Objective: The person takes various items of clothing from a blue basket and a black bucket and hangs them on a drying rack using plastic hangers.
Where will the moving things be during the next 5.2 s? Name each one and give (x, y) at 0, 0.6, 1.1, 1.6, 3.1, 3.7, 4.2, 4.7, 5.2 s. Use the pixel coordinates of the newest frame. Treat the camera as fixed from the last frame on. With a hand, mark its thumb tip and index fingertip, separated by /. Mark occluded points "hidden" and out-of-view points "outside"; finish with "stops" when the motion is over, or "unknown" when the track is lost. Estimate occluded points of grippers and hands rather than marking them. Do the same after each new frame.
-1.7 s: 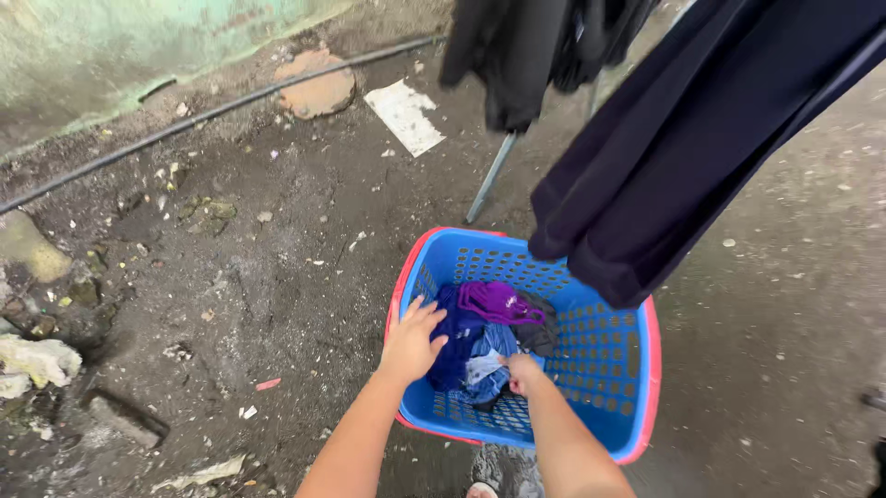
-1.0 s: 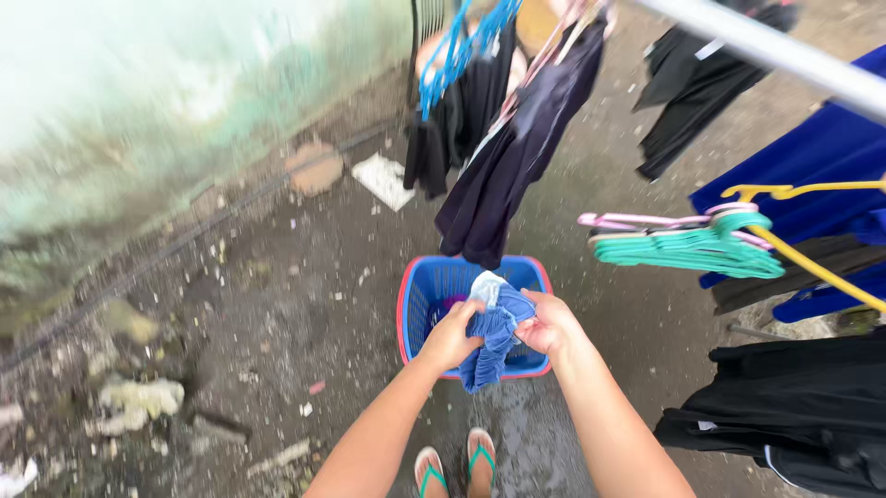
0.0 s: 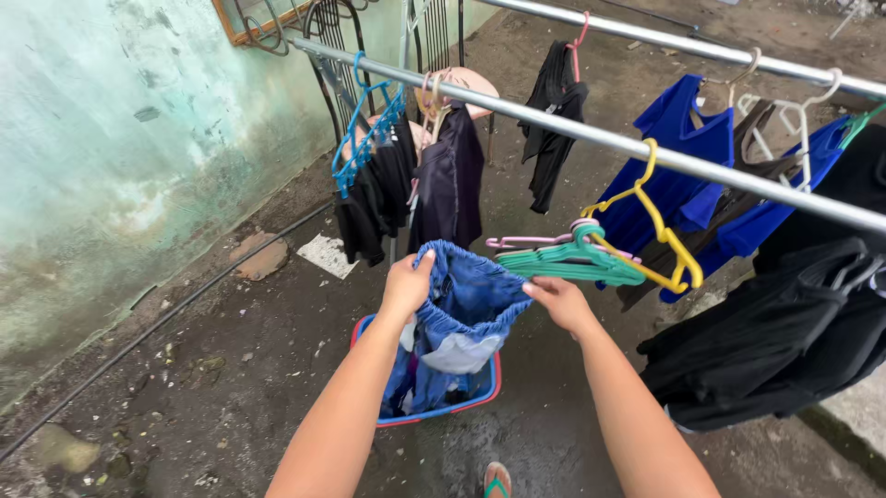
blue denim pants: (461, 315) (487, 307) (486, 313) (449, 311) (413, 313) (424, 304) (493, 235) (499, 220) (548, 223)
green plastic hanger: hidden hidden (572, 264) (510, 279) (424, 250) (427, 238) (506, 164) (518, 141) (518, 141)
left hand: (429, 256)/(429, 270) (458, 256)/(457, 271) (457, 260)/(455, 275) (445, 263)/(433, 268) (369, 266)/(363, 240) (408, 257)/(394, 252) (500, 184)/(485, 181) (512, 190)/(490, 164) (446, 249)/(430, 240)
right hand: (529, 289)/(535, 280) (606, 271)/(615, 263) (590, 272)/(601, 263) (510, 285)/(517, 267) (496, 265)/(484, 258) (443, 272)/(466, 213) (504, 225)/(517, 210) (481, 251)/(512, 222) (465, 273)/(474, 281)

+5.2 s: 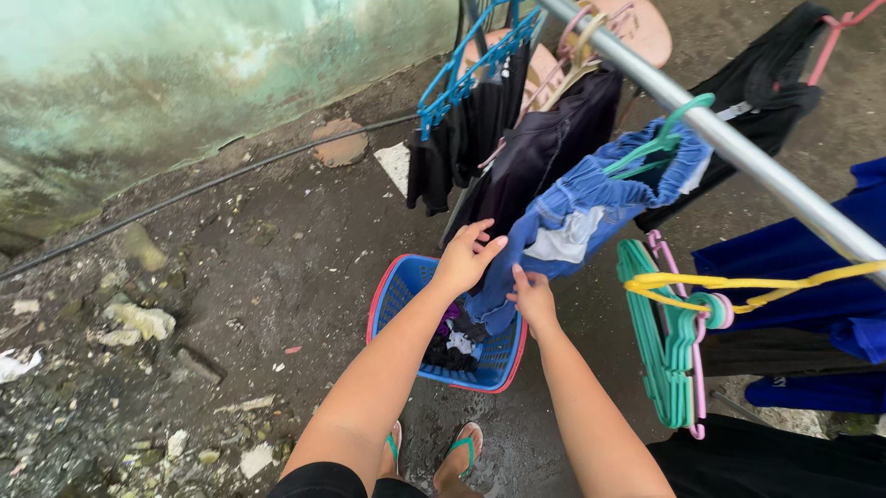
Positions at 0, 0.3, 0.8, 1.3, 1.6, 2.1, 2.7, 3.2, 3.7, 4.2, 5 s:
dark gray shorts: hidden hidden (452, 315) (452, 315) (452, 315) (466, 317) (478, 319) (460, 322) (427, 311) (465, 326) (513, 396)
navy and white garment: hidden hidden (412, 328) (412, 328) (427, 335) (434, 318) (406, 327) (413, 323) hidden hidden hidden
left hand: (502, 241)/(488, 220) (440, 296)/(436, 277) (407, 316)/(410, 300) (408, 310)/(408, 293) (409, 317)/(405, 298) (417, 322)/(407, 291) (408, 317)/(402, 311) (411, 318)/(405, 308) (405, 310)/(406, 298) (431, 273)/(429, 259) (502, 355)/(515, 307)
right hand: (514, 267)/(522, 276) (484, 315)/(490, 317) (454, 337)/(454, 335) (434, 337)/(426, 323) (458, 333)/(462, 328) (440, 290)/(441, 282) (466, 319)/(476, 318) (458, 312)/(462, 307) (447, 299)/(444, 292) (525, 323)/(534, 297) (548, 382)/(535, 347)

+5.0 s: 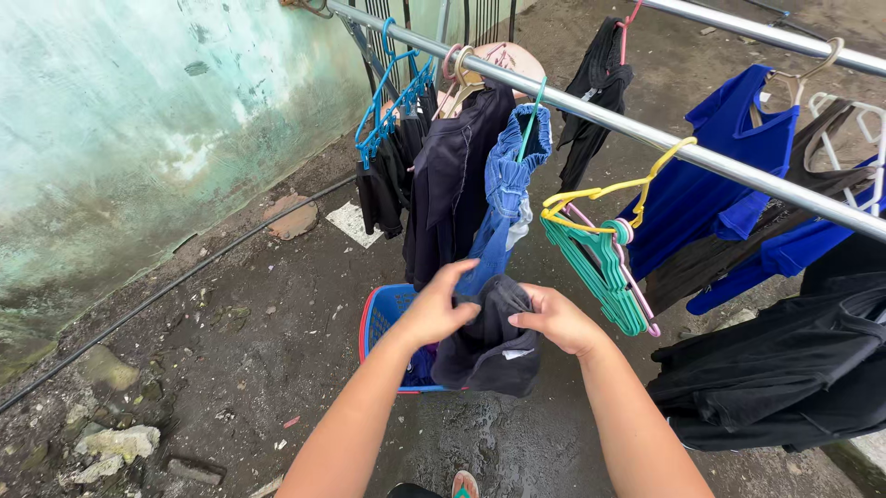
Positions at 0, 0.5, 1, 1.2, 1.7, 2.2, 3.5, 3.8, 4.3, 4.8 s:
dark gray shorts: (489, 343) (518, 342) (520, 324) (510, 311) (454, 320) (391, 322) (330, 305) (361, 299) (332, 294) (403, 308)
green plastic hanger: hidden hidden hidden (629, 280) (573, 294) (466, 334) (396, 277) (413, 263) (421, 239) (444, 263)
left hand: (470, 312)/(469, 271) (524, 293)/(521, 286) (521, 299)/(517, 288) (503, 283)/(499, 280) (459, 269)/(456, 265) (429, 281)/(432, 281) (387, 267)/(378, 258) (363, 255)/(372, 242) (407, 250)/(394, 242) (385, 255)/(392, 233)
right hand: (512, 321)/(495, 298) (541, 298)/(540, 285) (618, 279)/(629, 268) (614, 276)/(629, 262) (566, 294)/(592, 283) (473, 334)/(498, 302) (452, 276)/(487, 285) (461, 265)/(495, 281) (475, 252)/(493, 264) (544, 295)/(543, 290)

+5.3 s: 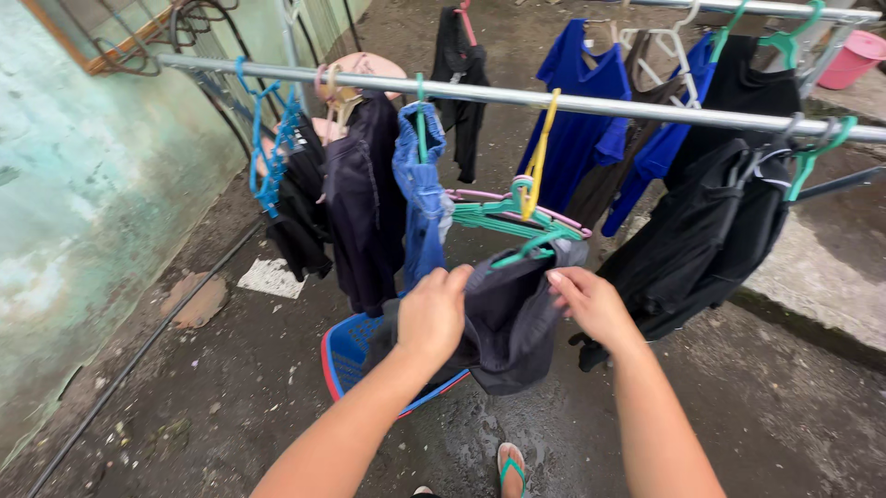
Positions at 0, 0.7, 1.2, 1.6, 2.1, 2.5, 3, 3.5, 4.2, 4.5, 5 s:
dark gray shorts: (509, 318) (661, 241) (661, 203) stops
green plastic hanger: (526, 249) (705, 147) stops
bunch of green and pink hangers: (515, 214) (515, 214) (515, 214) (522, 210) (511, 233) (546, 250) (534, 195) (557, 150) (568, 177) (572, 157) (572, 151)
yellow plastic hanger: (540, 155) (540, 155) (548, 163) (564, 159) (539, 164) (540, 170) (480, 163) (490, 151) (490, 151) (490, 151) (460, 198)
left hand: (461, 291)/(467, 269) (680, 250)/(662, 200) (542, 259)/(533, 247) (584, 226)/(540, 174) (506, 202)/(503, 186) (506, 216)/(504, 197) (461, 221)/(456, 203) (553, 189)/(526, 158) (559, 238)/(541, 205) (487, 217)/(447, 188) (394, 194)/(391, 197)
right hand: (552, 278)/(547, 279) (677, 171)/(668, 187) (650, 175)/(670, 153) (527, 230)/(537, 196) (522, 237)/(528, 220) (519, 264)/(517, 240) (552, 182)/(551, 171) (538, 160)/(529, 152) (582, 174)/(588, 141) (566, 136)/(566, 129) (463, 113)/(456, 97)

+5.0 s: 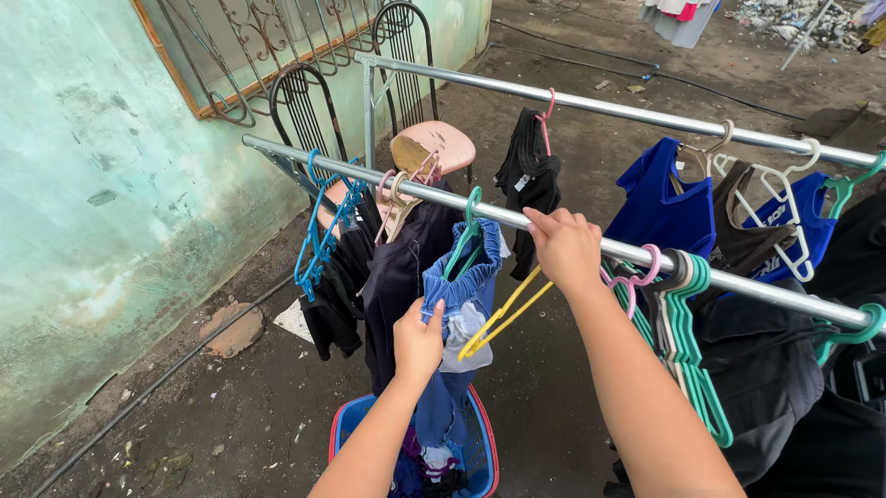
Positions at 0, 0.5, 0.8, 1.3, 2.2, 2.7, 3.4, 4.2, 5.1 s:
blue denim pants: (460, 311) (426, 337) (450, 288) (508, 195) (510, 154) (516, 144) (508, 154) (509, 110) (509, 110)
green plastic hanger: (465, 242) (449, 266) (450, 212) (506, 146) (515, 111) (513, 122) (507, 127) (518, 114) (518, 114)
yellow plastic hanger: (512, 307) (509, 298) (532, 312) (550, 287) stops
dark pants on beige hangers: (404, 277) (404, 277) (404, 277) (404, 277) (404, 277) (404, 277) (404, 277) (433, 256) (467, 269)
left hand: (440, 302)/(436, 300) (422, 310)/(421, 309) (451, 251)/(448, 254) (499, 192)/(487, 188) (498, 171)/(487, 164) (499, 162)/(493, 168) (505, 162)/(486, 164) (411, 246)/(391, 249) (445, 265)/(435, 269)
right hand: (531, 228)/(527, 210) (540, 229)/(539, 214) (532, 224)/(546, 209) (525, 170)/(502, 144) (509, 153)/(505, 145) (526, 137)/(506, 125) (509, 141)/(508, 139) (446, 205)/(435, 202) (465, 214)/(458, 210)

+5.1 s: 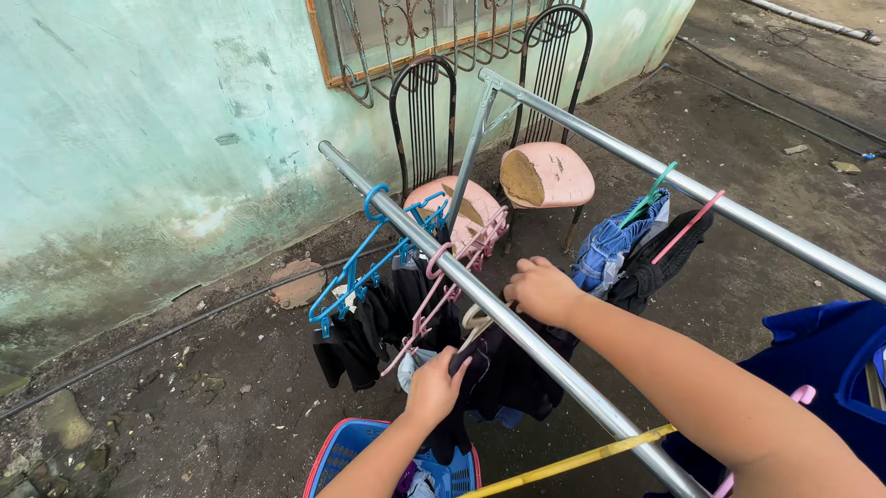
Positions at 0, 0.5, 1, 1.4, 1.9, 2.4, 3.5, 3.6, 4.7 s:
blue denim pants: (609, 252) (609, 252) (597, 247) (593, 269) (606, 286) stops
dark gray shorts: outside outside outside outside outside outside outside outside (682, 343)
green plastic hanger: hidden hidden hidden hidden hidden outside outside outside (792, 275)
bunch of green and pink hangers: (800, 401) (800, 401) (800, 401) (800, 401) (800, 401) (800, 401) outside outside (568, 314)
yellow plastic hanger: (574, 463) (574, 463) (574, 463) (574, 463) (574, 463) (583, 419) hidden hidden (454, 331)
dark pants on beige hangers: (498, 373) (508, 275) (546, 244) (558, 236) (545, 228) stops
left hand: (470, 364)/(458, 361) (513, 238)/(499, 241) (558, 195)/(540, 194) (564, 211)/(546, 191) (565, 285)/(551, 260) (561, 463)/(561, 429) (635, 452)/(681, 445) (593, 423)/(636, 408) (516, 336)/(536, 328)
right hand: (519, 308)/(512, 298) (610, 271)/(596, 255) (602, 252)/(589, 223) (604, 260)/(600, 228) (599, 292)/(593, 257) (629, 451)/(642, 428) outside outside (718, 306)/(723, 306)

